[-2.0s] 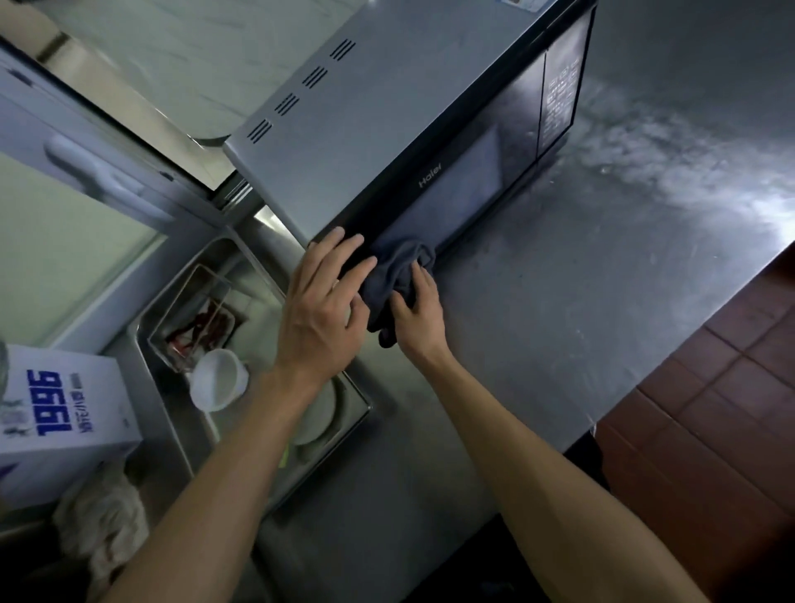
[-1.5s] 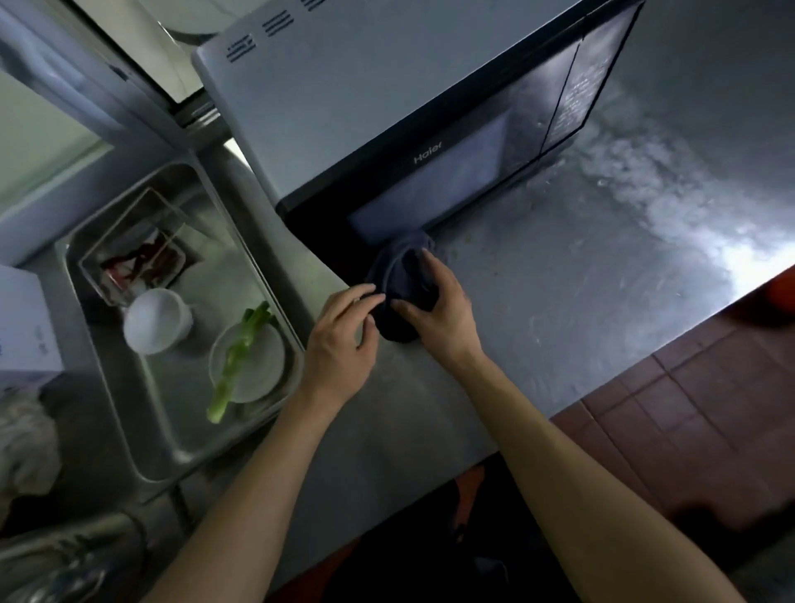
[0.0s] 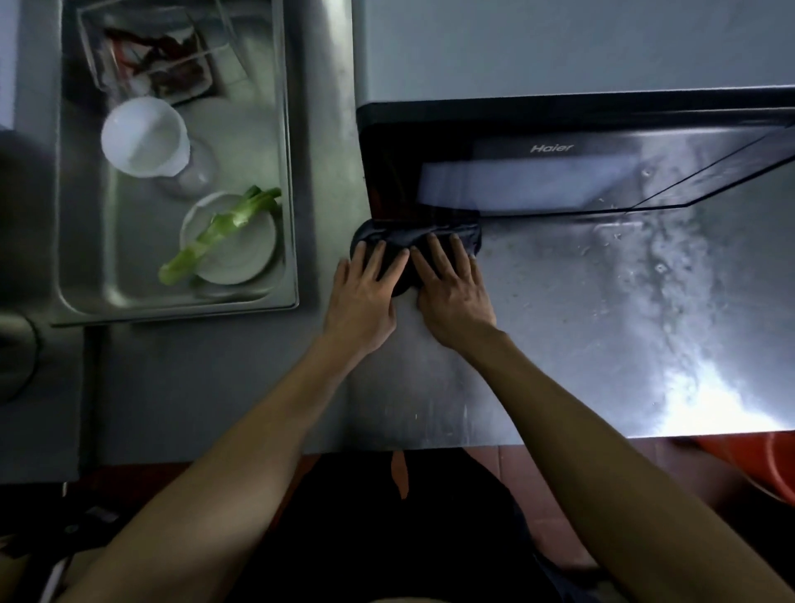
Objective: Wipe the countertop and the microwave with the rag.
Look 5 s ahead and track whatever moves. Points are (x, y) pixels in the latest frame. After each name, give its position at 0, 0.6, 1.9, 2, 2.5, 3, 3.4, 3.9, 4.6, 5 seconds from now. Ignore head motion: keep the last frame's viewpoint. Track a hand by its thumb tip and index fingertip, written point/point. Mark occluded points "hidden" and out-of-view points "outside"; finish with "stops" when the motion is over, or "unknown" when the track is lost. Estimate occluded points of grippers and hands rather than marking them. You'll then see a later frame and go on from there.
dark blue rag: (414, 246) (448, 248) (670, 260) (662, 270) (552, 262) (411, 245) (440, 252) (582, 247) (645, 267) (552, 297)
left hand: (384, 302)/(399, 250) (406, 300)/(428, 244) (616, 303)/(649, 260) (609, 313)/(641, 271) (525, 310)/(531, 273) (380, 285)/(388, 242) (411, 292)/(418, 242) (542, 277)/(565, 229) (602, 315)/(624, 269) (521, 339)/(524, 302)
right hand: (422, 291)/(419, 244) (463, 281)/(468, 243) (685, 306)/(687, 264) (676, 319)/(677, 278) (570, 306)/(563, 270) (436, 279)/(425, 238) (467, 287)/(458, 236) (608, 277)/(603, 228) (662, 310)/(658, 271) (567, 340)/(561, 300)

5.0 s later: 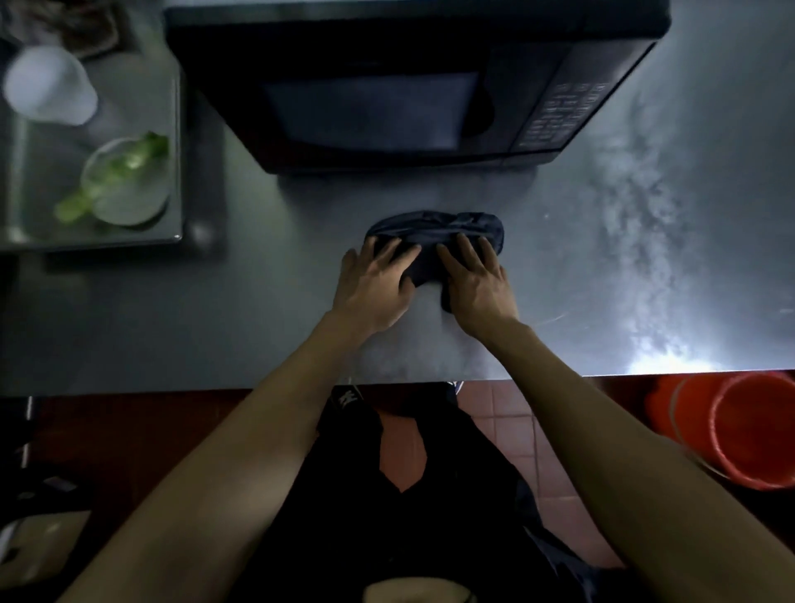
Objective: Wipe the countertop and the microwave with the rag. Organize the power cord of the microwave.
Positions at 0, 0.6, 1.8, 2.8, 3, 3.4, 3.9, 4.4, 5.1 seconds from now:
dark blue rag: (434, 239) (365, 300) (646, 389) (794, 312) outside outside outside outside outside
left hand: (401, 278)/(409, 245) (331, 352)/(333, 327) (657, 435)/(689, 423) outside outside outside outside outside outside
right hand: (450, 282)/(446, 244) (351, 353)/(360, 328) (710, 475)/(727, 445) outside outside outside outside outside outside

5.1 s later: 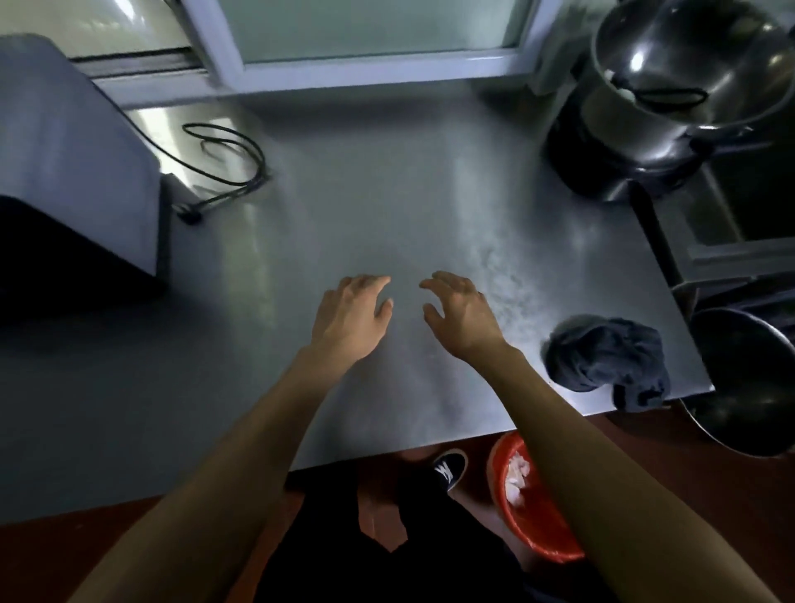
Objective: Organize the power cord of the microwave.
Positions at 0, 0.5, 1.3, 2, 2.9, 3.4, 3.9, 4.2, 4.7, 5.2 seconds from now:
black microwave power cord: (227, 165) (227, 165) (238, 164) (229, 182) (223, 151) (233, 132) (297, 166) (302, 151) (294, 109) (304, 91)
left hand: (387, 300)/(383, 278) (229, 277)/(230, 256) (218, 197)/(216, 194) (221, 233)/(231, 236) (214, 302)/(226, 302) (239, 310)/(251, 301) (286, 350)/(296, 343) (268, 335)/(282, 329) (201, 266)/(210, 265) (222, 200)/(224, 201)
right hand: (429, 305)/(425, 283) (291, 283)/(292, 267) (273, 222)/(269, 212) (260, 221)/(260, 208) (227, 201)/(228, 206) (251, 190)/(247, 193) (344, 240)/(339, 237) (357, 239)/(345, 238) (273, 171)/(271, 164) (242, 130)/(237, 117)

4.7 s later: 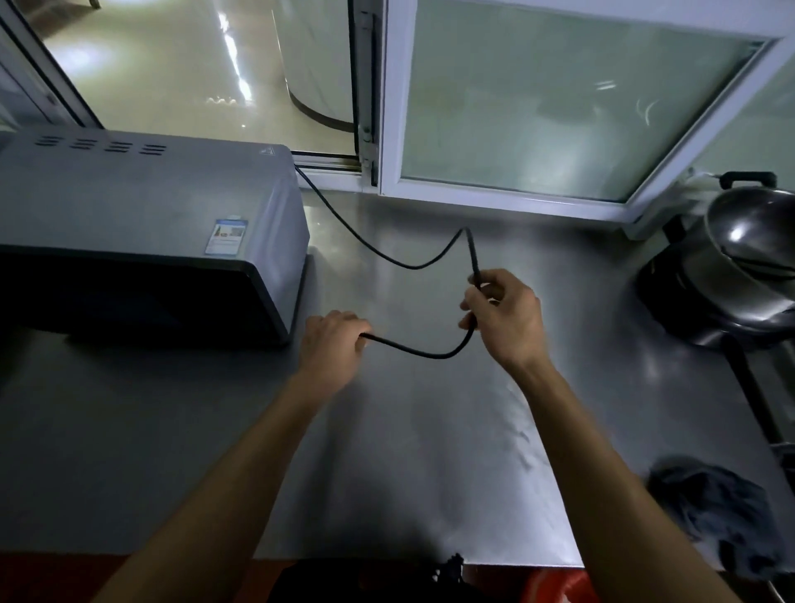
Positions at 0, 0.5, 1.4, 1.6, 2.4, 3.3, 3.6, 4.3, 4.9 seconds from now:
black microwave power cord: (465, 231) (461, 210) (448, 204) (448, 192) (429, 189) (412, 197) (413, 202) (425, 239) (412, 234)
left hand: (358, 341)/(366, 341) (381, 287)/(380, 287) (384, 308)/(379, 309) (394, 315)/(387, 308) (426, 298)/(424, 299) (399, 271)/(403, 281) (404, 254)/(386, 221) (381, 257)/(374, 265) (378, 240)/(369, 252)
right hand: (475, 288)/(471, 282) (456, 253)/(454, 242) (441, 198)/(439, 204) (439, 181)/(438, 191) (419, 192)/(421, 193) (394, 200)/(411, 160) (403, 183)/(424, 148) (487, 163)/(487, 172) (459, 246)/(454, 246)

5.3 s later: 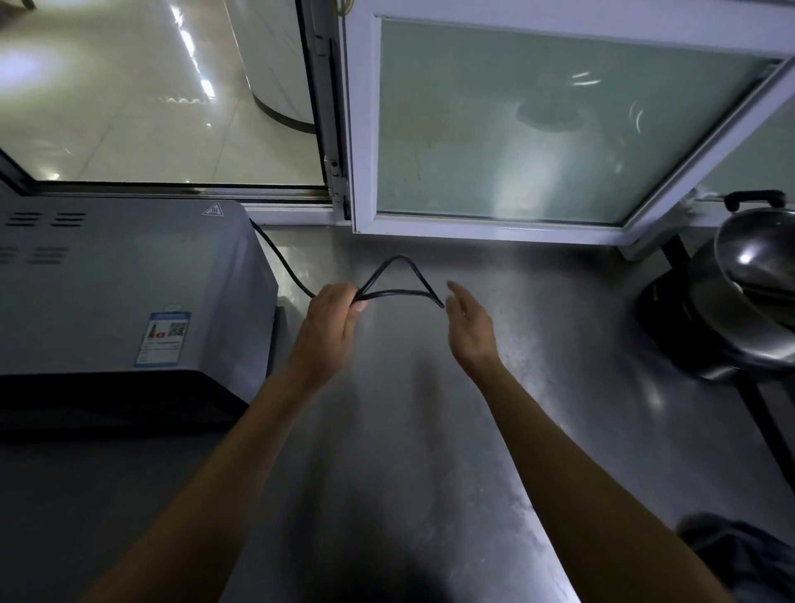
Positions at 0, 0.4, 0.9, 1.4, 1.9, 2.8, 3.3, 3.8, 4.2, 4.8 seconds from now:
black microwave power cord: (391, 283) (375, 293) (372, 298) (358, 269) (348, 276) (357, 274) (354, 273) (356, 273) (345, 254) (324, 236)
left hand: (354, 298)/(352, 312) (356, 306)/(357, 316) (349, 307)/(344, 318) (339, 294)/(351, 285) (350, 293)/(356, 275) (362, 306)/(360, 298) (355, 294)/(357, 309) (349, 298)/(359, 308) (340, 284)/(357, 292) (323, 266)/(338, 283)
right hand: (452, 296)/(448, 285) (390, 304)/(385, 263) (401, 289)/(399, 282) (382, 265)/(378, 256) (357, 251)/(357, 235) (366, 256)/(368, 240) (363, 250)/(363, 233) (373, 250)/(369, 236) (364, 238)/(359, 212) (346, 210)/(342, 192)

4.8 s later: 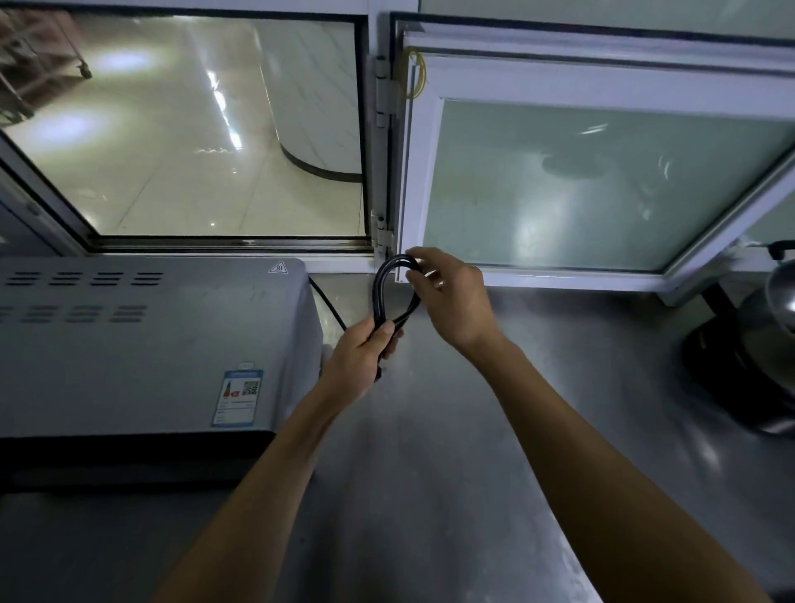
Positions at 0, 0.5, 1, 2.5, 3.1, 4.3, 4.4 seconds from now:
black microwave power cord: (390, 295) (382, 241) (364, 189) (381, 303) (374, 318) (409, 336) (406, 335)
yellow rubber band: (414, 75) (414, 75) (406, 68) (464, 290) hidden (408, 325) (410, 329)
left hand: (386, 323)/(401, 339) (380, 266)/(397, 280) (366, 214)/(385, 227) (382, 327)/(384, 349) (373, 342)/(377, 362) (396, 358)/(390, 376) (396, 358)/(392, 375)
right hand: (414, 271)/(408, 253) (425, 188)/(423, 179) (409, 86)/(411, 71) (471, 296)/(469, 297) (470, 315)/(457, 303) (404, 343)/(410, 308) (405, 344)/(409, 310)

